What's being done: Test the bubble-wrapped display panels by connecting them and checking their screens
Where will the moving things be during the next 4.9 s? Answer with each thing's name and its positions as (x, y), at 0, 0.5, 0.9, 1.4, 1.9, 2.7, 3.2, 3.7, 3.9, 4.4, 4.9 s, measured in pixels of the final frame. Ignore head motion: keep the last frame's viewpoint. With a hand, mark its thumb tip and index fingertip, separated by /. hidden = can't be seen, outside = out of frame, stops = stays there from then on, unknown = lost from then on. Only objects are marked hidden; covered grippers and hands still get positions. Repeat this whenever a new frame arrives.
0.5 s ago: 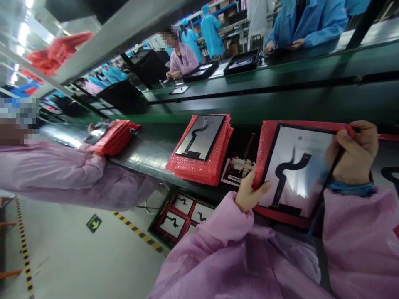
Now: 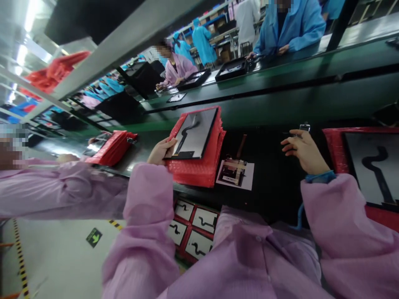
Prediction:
display panel on red bubble wrap: (195, 135) (193, 145) stops
display panel with black flex cable: (379, 169) (379, 169) (379, 169) outside (363, 180) (278, 168) stops
red bubble wrap sleeve: (373, 176) (373, 176) (373, 176) outside (354, 192) (279, 177) stops
orange test ribbon cable: (241, 146) (241, 146) (241, 146) (241, 146) (241, 146) (241, 146) (239, 145) (239, 138) (243, 139) (253, 149) (254, 155)
left hand: (179, 139)/(176, 140) (174, 154)/(171, 153) (233, 196)/(241, 194) (363, 200)/(358, 204) (349, 199)/(329, 184) (243, 153)/(244, 148) (240, 150)/(237, 135) (240, 137)/(243, 141) (245, 139)/(247, 140) (253, 147)/(255, 152) (255, 155)/(257, 158)
right hand: (287, 138)/(290, 133) (276, 151)/(276, 146) (310, 190)/(313, 177) (393, 228)/(383, 230) outside (305, 194)/(316, 185) (295, 173)/(292, 159) (265, 172)/(269, 153) (264, 171)/(268, 152) (266, 161)/(272, 138) (273, 147)/(263, 159)

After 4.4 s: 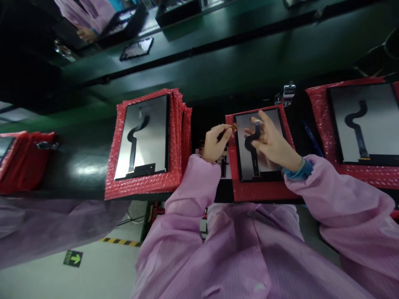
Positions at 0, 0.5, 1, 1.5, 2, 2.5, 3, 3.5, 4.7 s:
orange test ribbon cable: (232, 129) (235, 136) (236, 142) (237, 142) (236, 141) (236, 140) (236, 141) (235, 141) (220, 134)
left hand: (232, 127)/(235, 133) (236, 136)/(238, 139) (237, 144)/(235, 148) (237, 143)/(235, 148) (238, 144)/(235, 148) (238, 143)/(236, 148) (239, 142)/(234, 148) (242, 143)/(237, 147) (223, 174)/(227, 163)
right hand: (250, 142)/(254, 109) (258, 124)/(247, 141) (246, 142)/(249, 147) (245, 142)/(247, 147) (244, 142)/(247, 147) (244, 142)/(245, 147) (243, 143)/(245, 147) (242, 144)/(242, 147) (294, 154)/(291, 146)

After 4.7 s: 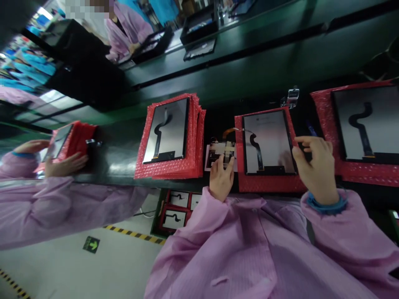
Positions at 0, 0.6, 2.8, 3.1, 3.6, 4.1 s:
display panel with black flex cable: (268, 143) (267, 143) (245, 139) (246, 139) (247, 140) (248, 142)
left hand: (230, 168)/(234, 159) (250, 177)/(254, 166) (229, 148)/(229, 141) (226, 151)/(227, 145) unknown
right hand: (294, 148)/(292, 142) (285, 167)/(292, 155) (226, 156)/(226, 125) (236, 155)/(230, 145) (286, 126)/(291, 106) (285, 120)/(284, 126)

